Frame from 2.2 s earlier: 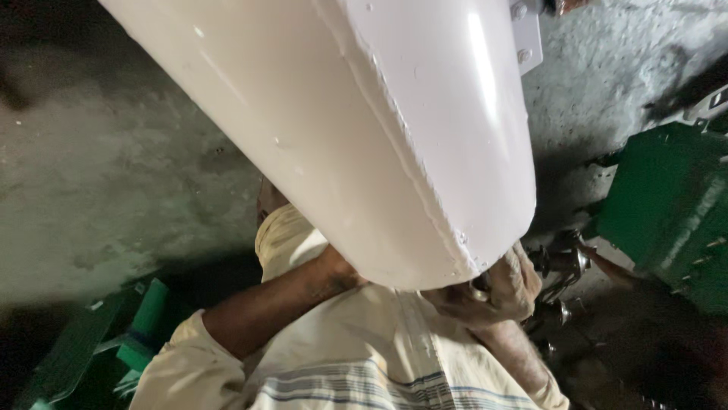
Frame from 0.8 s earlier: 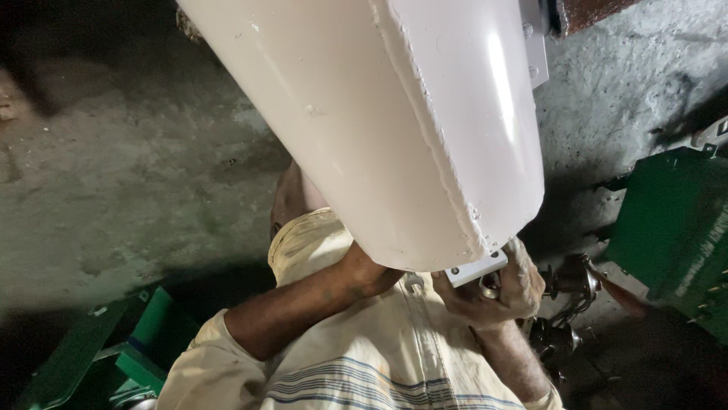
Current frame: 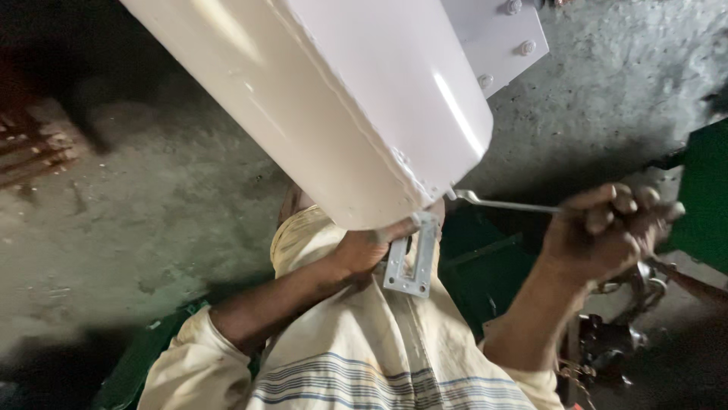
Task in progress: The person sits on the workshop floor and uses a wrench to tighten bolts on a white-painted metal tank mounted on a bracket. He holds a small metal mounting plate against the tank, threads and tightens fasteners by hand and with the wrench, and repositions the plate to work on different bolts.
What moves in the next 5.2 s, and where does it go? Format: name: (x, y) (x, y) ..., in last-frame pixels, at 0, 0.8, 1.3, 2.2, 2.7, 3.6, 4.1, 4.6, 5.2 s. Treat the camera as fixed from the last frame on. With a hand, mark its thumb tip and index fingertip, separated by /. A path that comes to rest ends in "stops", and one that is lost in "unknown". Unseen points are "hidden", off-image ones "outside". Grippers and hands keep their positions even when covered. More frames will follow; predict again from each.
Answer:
slotted metal mounting plate: (411, 256) (429, 243) (427, 244) (448, 229) (466, 225) (499, 228) (483, 233) (484, 238) (484, 229)
long ring wrench: (535, 207) (499, 151) (486, 153) (485, 212) (484, 252) (499, 251) (482, 252) stops
left hand: (414, 225)/(418, 231) (430, 214)/(429, 158) (430, 219)/(430, 155) (409, 210)/(414, 225) (420, 230)/(420, 235) (420, 204)/(424, 205) (428, 235)/(429, 228) (428, 236)/(433, 226) (411, 209)/(413, 205)
right hand: (688, 210)/(645, 203) (612, 121)/(588, 114) (610, 138)/(582, 135) (480, 254)/(508, 203) (422, 233)/(465, 207) (446, 223)/(512, 219) (431, 218)/(473, 197) (422, 225)/(462, 201) (429, 220)/(468, 204)

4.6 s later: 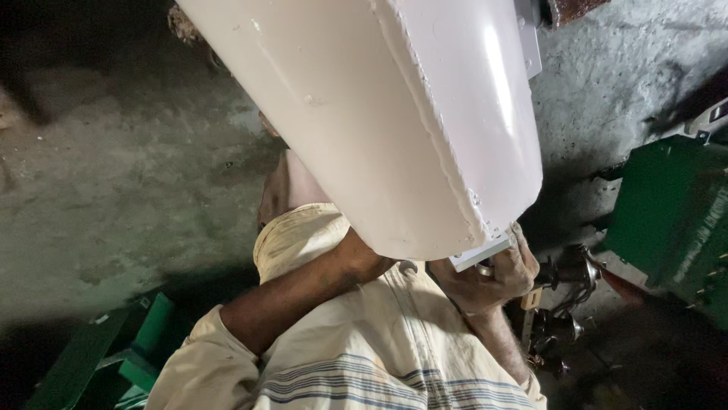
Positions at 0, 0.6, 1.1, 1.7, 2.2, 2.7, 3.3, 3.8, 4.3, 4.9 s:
slotted metal mounting plate: (481, 251) (483, 243) (467, 231) (390, 265) (396, 259) (382, 248) (374, 237) (372, 241) (384, 247) (388, 254)
long ring wrench: (485, 270) (485, 265) (482, 269) (479, 239) (447, 180) (414, 211) (393, 189) (386, 181) (396, 184) (395, 190)
small open-end wrench: (406, 268) hidden hidden (390, 220) (379, 224) (354, 218) (355, 215) (348, 215) (360, 222) (364, 229)
left hand: (423, 243)/(427, 232) (412, 218)/(413, 214) (415, 219)/(410, 220) (423, 242)/(412, 234) (417, 238)/(410, 182) (392, 210)/(394, 199) (392, 205)/(381, 176) (387, 207)/(378, 179) (398, 214)/(389, 184) (400, 218)/(397, 193)
right hand: (431, 238)/(469, 218) (434, 232)/(472, 220) (435, 236)/(479, 220) (589, 265)/(559, 257) (554, 177)/(532, 179) (480, 222)/(454, 214) (400, 198)/(378, 201) (391, 203)/(373, 200) (394, 207)/(378, 215) (393, 212)/(379, 220)

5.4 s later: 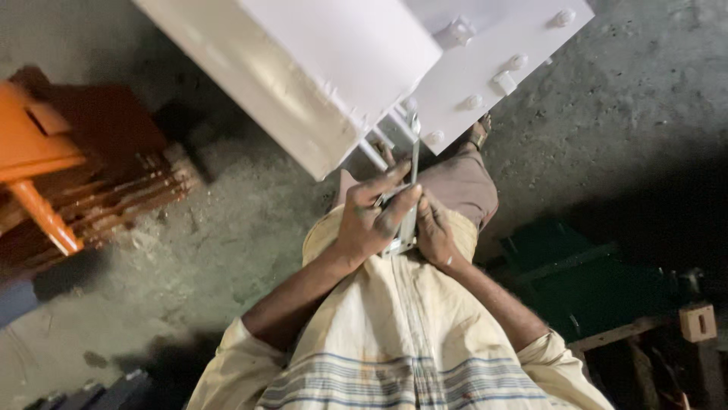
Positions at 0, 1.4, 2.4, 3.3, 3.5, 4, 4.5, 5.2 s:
slotted metal mounting plate: (400, 231) (477, 177) hidden (498, 207) (491, 187) (490, 193) (461, 241) (467, 225)
long ring wrench: (414, 165) (593, 167) (634, 228) (552, 189) (551, 165) (619, 131) (568, 191) (374, 254)
small open-end wrench: hidden (426, 226) hidden (426, 246) (424, 238) (420, 220) (416, 202) (404, 197)
left hand: (413, 193)/(409, 169) (418, 181)/(413, 187) (458, 229)/(465, 216) (423, 192)/(425, 199) (422, 169)/(417, 185) (454, 171)/(443, 186) (458, 193)/(469, 171) (435, 181)/(448, 152)
right hand: (412, 185)/(392, 175) (425, 190)/(482, 148) (500, 223)/(527, 213) (464, 208)/(488, 192) (456, 189)/(487, 178) (539, 191)/(563, 138) (664, 230)/(628, 184) (428, 230)/(427, 221)

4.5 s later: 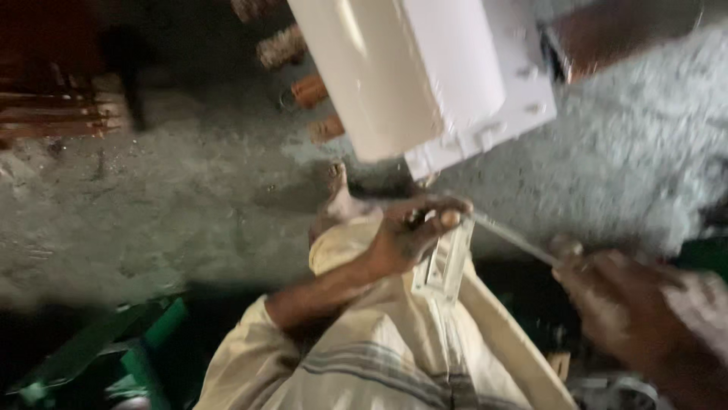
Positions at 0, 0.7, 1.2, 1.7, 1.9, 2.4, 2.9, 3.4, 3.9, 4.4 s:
slotted metal mounting plate: (445, 259) (453, 247) (433, 247) (437, 251) (440, 252) (451, 263) (468, 269) (459, 271) (450, 264) (442, 258)
long ring wrench: (521, 243) (486, 236) (442, 167) (420, 192) (426, 196) (455, 215) (457, 211) (458, 222) (396, 232) (413, 229)
small open-end wrench: (416, 218) (408, 211) (397, 206) (402, 203) (405, 205) (421, 216) (435, 217) (429, 221) (420, 218) (394, 228)
left hand: (454, 220)/(465, 206) (442, 205)/(454, 187) (432, 205)/(436, 163) (436, 207)/(434, 153) (444, 212)/(437, 154) (460, 226)/(440, 159) (476, 234)/(455, 152) (472, 235)/(448, 159) (460, 224)/(442, 151) (441, 234)/(436, 172)
right hand: (576, 285)/(561, 248) (569, 223)/(537, 223) (526, 131)/(500, 152) (494, 221)/(484, 216) (538, 260)/(495, 268) (526, 348)/(493, 328) (532, 399)/(502, 360) outside/(506, 370) outside/(386, 374) (376, 401)/(372, 380)

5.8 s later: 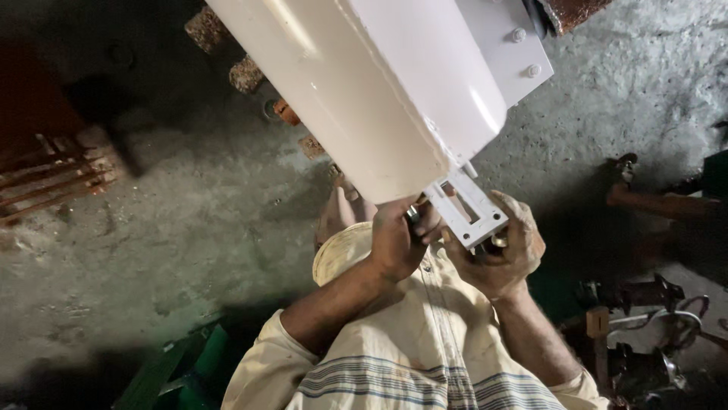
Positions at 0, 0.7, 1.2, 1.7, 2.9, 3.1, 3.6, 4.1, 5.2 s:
slotted metal mounting plate: (464, 207) (484, 215) (488, 220) (495, 245) (498, 240) (496, 230) (497, 216) (492, 216) (483, 204)
long ring wrench: (498, 240) (508, 231) (502, 228) (505, 239) (504, 240) (500, 232) (506, 229) stops
small open-end wrench: (414, 213) (435, 255) (439, 255) hidden hidden hidden (442, 246) stops
left hand: (421, 189)/(443, 195) (418, 204)/(416, 221) (424, 212)/(420, 227) (438, 246)/(444, 237) (431, 256)/(441, 234) (431, 252)/(435, 246) (428, 202)/(423, 204) (425, 203)/(423, 205) (419, 194)/(419, 213)
right hand: (450, 229)/(492, 197) (450, 221)/(499, 180) (443, 219)/(493, 177) (464, 234)/(508, 186) (459, 226)/(507, 185) (451, 233)/(498, 184) (447, 219)/(496, 181) (449, 217)/(499, 172) (446, 217)/(503, 168)

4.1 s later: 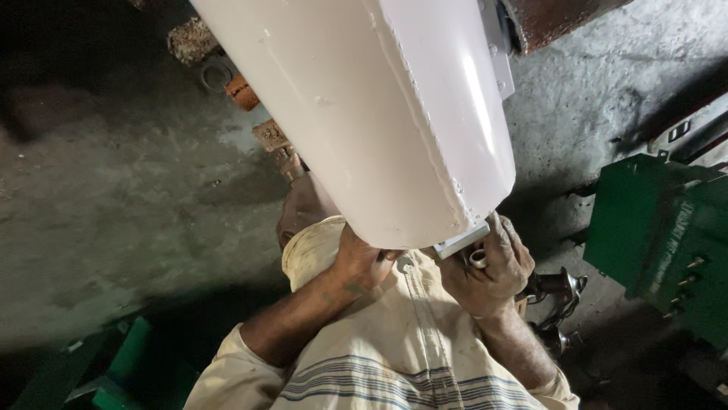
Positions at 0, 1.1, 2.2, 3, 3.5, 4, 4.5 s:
slotted metal mounting plate: (462, 239) (456, 228) (436, 299) (396, 284) (402, 286) hidden hidden
long ring wrench: (478, 259) (481, 254) (460, 273) (413, 204) (420, 219) (428, 221) (408, 226)
left hand: (394, 216)/(392, 217) (390, 209)/(390, 228) (455, 254)/(464, 256) (426, 232)/(423, 219) (428, 241)/(421, 228) (439, 244)/(435, 233) (412, 245)/(413, 232)
right hand: (424, 240)/(479, 204) (420, 239)/(484, 201) (512, 341)/(518, 310) (401, 228)/(376, 238) (415, 247)/(396, 265) (421, 246)/(402, 268) (415, 240)/(391, 240)

